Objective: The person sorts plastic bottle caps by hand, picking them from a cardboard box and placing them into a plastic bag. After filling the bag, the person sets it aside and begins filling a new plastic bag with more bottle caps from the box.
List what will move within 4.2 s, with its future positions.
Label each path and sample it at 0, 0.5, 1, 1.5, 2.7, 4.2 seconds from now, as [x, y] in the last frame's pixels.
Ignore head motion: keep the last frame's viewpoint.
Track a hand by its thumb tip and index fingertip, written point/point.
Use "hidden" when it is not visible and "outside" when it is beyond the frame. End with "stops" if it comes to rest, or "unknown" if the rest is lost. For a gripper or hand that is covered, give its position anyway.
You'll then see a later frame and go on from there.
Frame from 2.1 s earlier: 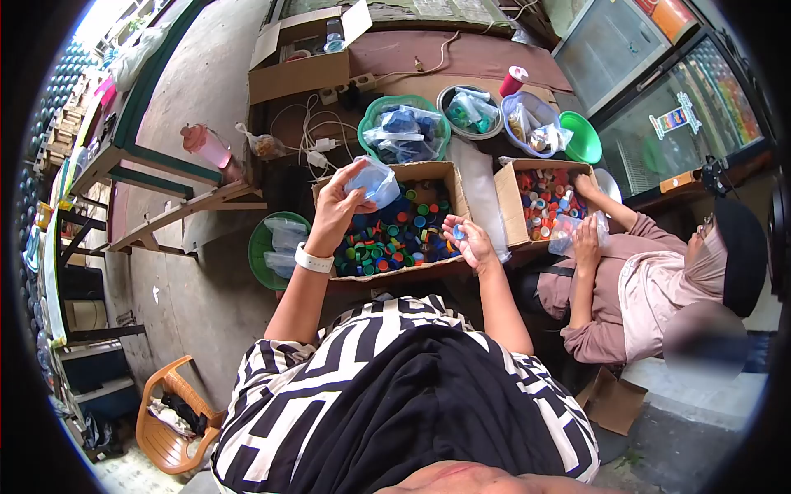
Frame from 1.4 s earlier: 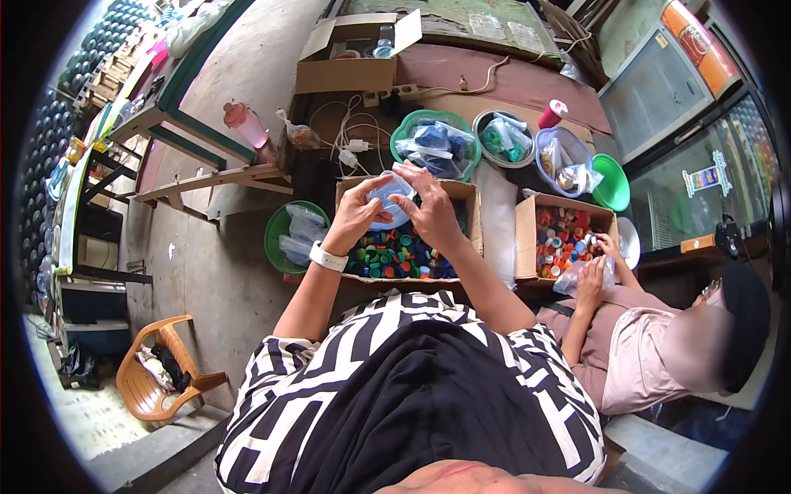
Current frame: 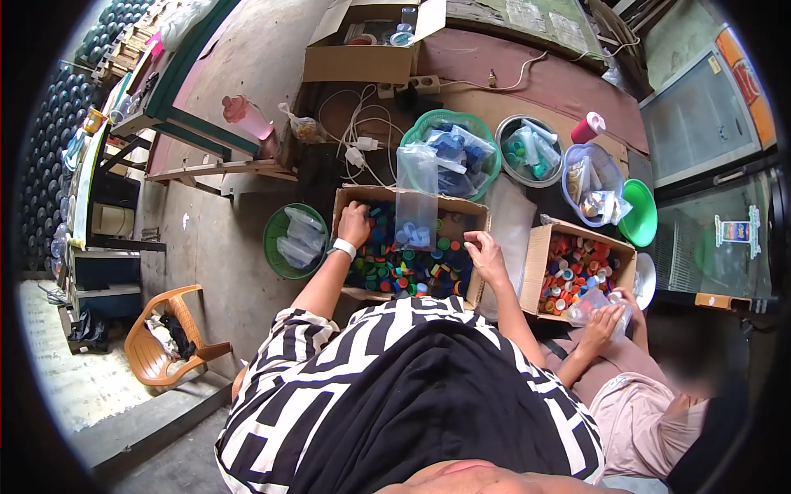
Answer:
clear plastic bag of blue caps: [417, 199] [417, 199] [417, 199] [417, 199] [417, 199] [419, 224]
small bunch of light blue bottle caps: hidden hidden hidden [431, 270] [455, 294] [479, 256]
left hand: [368, 213]/[369, 208] [376, 220]/[366, 223] [373, 244]/[378, 246] [361, 257]/[369, 250] [428, 290]/[425, 281] [411, 225]/[417, 212]
right hand: [467, 240]/[467, 233] [458, 248]/[457, 241] [428, 276]/[431, 267] [431, 270]/[438, 264] [449, 282]/[447, 280] [481, 246]/[474, 243]

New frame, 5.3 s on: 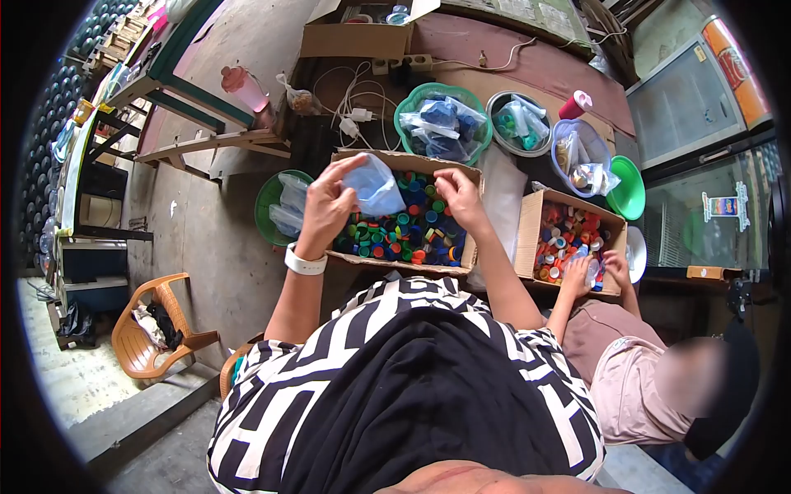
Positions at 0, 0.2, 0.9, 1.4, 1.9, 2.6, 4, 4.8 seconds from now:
clear plastic bag of blue caps: [374, 186] [347, 185] [320, 203] [329, 200] [334, 202] [382, 208] [299, 221] [291, 193]
left hand: [349, 189]/[366, 155] [325, 190]/[335, 156] [291, 211]/[293, 177] [302, 207]/[304, 173] [310, 209]/[316, 174] [364, 218]/[381, 182] [274, 234]/[272, 198] [260, 194]/[277, 159]
right hand: [438, 177]/[434, 173] [421, 226]/[420, 222] [445, 213]/[444, 203] [423, 219]/[425, 213] [428, 216]/[429, 212] [394, 213]/[397, 188] [442, 214]/[445, 196] [386, 250]/[387, 243]

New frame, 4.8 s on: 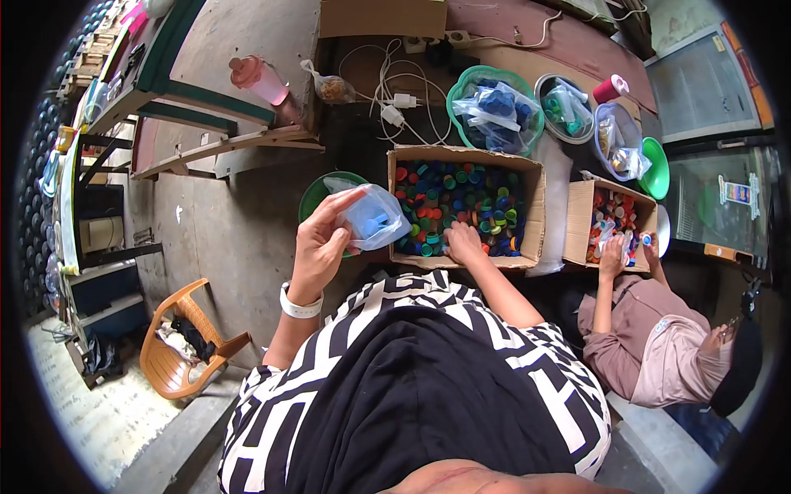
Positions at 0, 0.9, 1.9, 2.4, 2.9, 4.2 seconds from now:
clear plastic bag of blue caps: [372, 217] [439, 221] [415, 227] [413, 209] [433, 207] [432, 226]
left hand: [345, 230]/[363, 186] [412, 229]/[436, 191] [382, 240]/[392, 201] [382, 209]/[395, 174] [403, 206]/[424, 175] [409, 235]/[419, 200]
right hand: [448, 246]/[448, 239] [466, 225]/[468, 221] [491, 200]/[514, 183] [447, 207]/[452, 188] [478, 223]/[482, 212] [494, 198]/[495, 191]

